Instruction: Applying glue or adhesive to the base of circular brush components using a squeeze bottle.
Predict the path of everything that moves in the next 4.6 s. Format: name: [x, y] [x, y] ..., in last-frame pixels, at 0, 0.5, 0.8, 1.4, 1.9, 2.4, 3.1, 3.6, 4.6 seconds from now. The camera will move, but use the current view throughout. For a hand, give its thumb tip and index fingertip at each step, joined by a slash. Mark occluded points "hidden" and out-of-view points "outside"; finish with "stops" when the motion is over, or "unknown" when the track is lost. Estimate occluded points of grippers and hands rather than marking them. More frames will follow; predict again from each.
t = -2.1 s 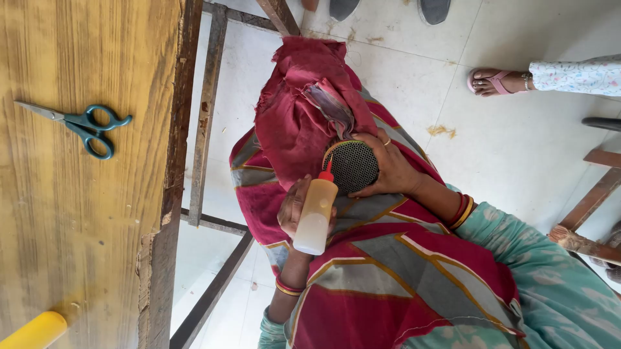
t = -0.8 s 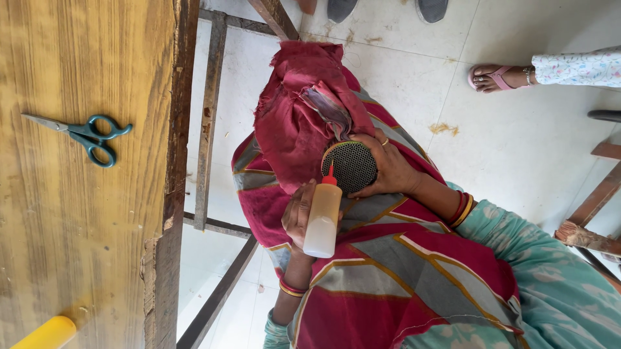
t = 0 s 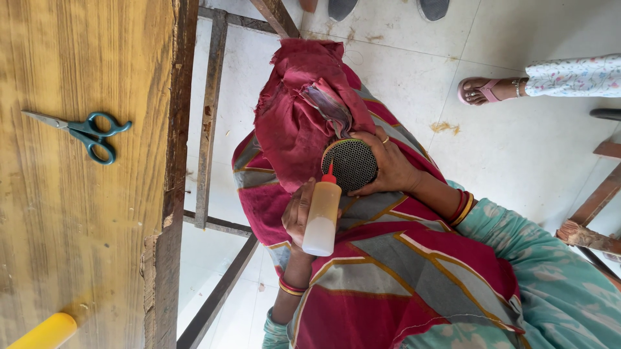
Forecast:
translucent glue bottle with red nozzle: [322, 214] [322, 216] [322, 215] [321, 218] [321, 220] [319, 222] [319, 221] [318, 222] [306, 223]
left hand: [339, 204]/[312, 184] [341, 206]/[313, 186] [339, 204]/[311, 186] [338, 207]/[313, 189] [338, 208]/[312, 189] [338, 210]/[312, 191] [337, 211]/[308, 190] [336, 211]/[307, 190] [330, 214]/[304, 190]

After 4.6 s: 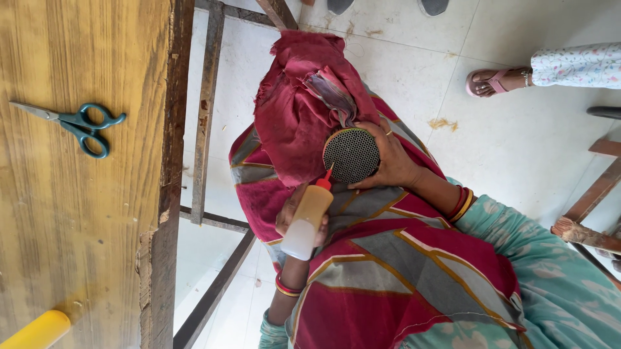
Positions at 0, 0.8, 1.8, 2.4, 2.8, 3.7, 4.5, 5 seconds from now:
translucent glue bottle with red nozzle: [308, 218] [316, 213] [322, 207] stops
left hand: [332, 209]/[306, 185] [334, 204]/[307, 179] [339, 196]/[313, 176] [340, 194]/[313, 174] [343, 196]/[313, 174] [342, 199]/[316, 180] stops

